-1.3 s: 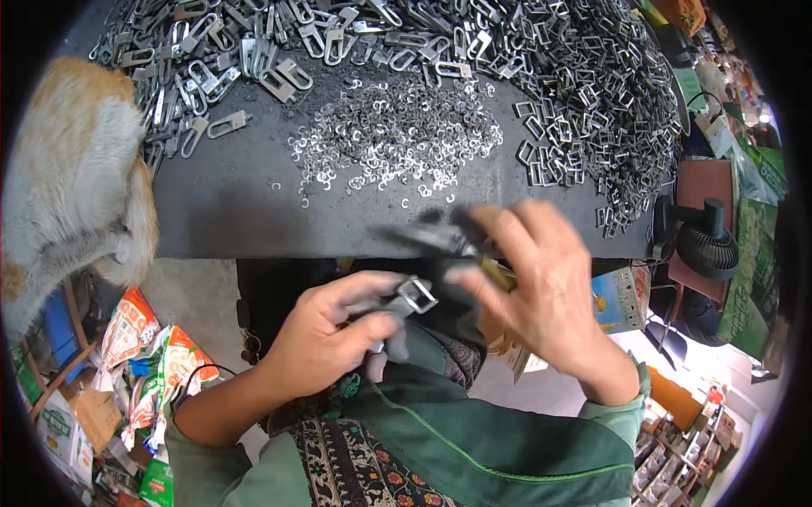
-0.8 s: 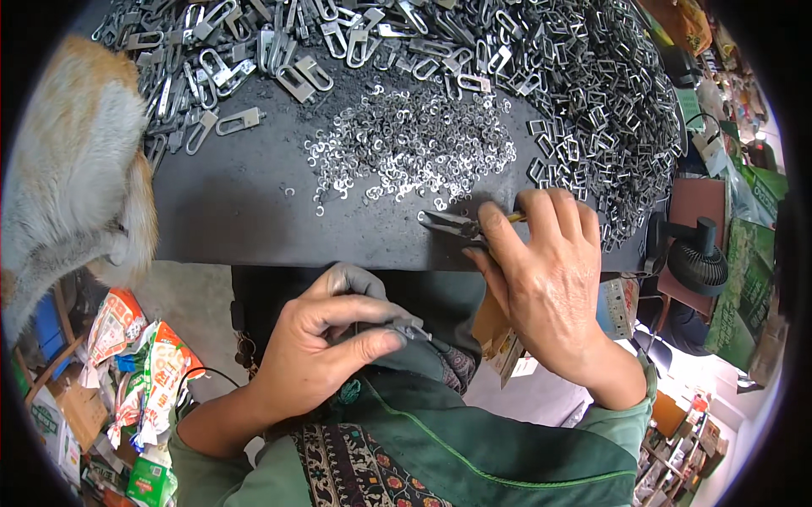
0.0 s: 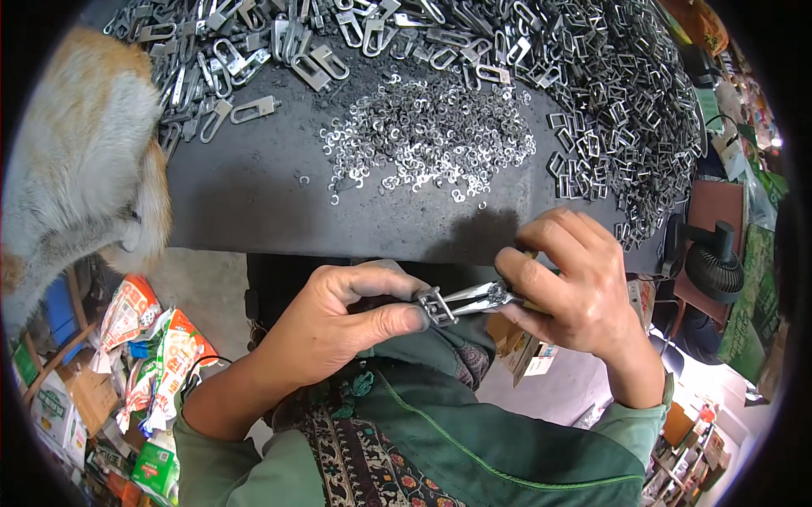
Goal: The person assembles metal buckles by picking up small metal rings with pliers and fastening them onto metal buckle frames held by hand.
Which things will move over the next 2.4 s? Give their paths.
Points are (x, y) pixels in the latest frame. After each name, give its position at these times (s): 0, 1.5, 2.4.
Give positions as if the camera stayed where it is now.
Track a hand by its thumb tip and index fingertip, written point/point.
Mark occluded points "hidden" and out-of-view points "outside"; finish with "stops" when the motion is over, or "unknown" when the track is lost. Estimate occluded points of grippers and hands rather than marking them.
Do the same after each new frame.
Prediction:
yellow-handled pliers: (495, 297) (570, 175) (520, 245)
metal buckle plate: hidden (440, 290) (412, 318)
left hand: (426, 320)/(427, 305) (430, 294)/(445, 286) (413, 329)/(428, 314)
right hand: (505, 302)/(509, 263) (559, 185)/(566, 179) (513, 269)/(533, 242)

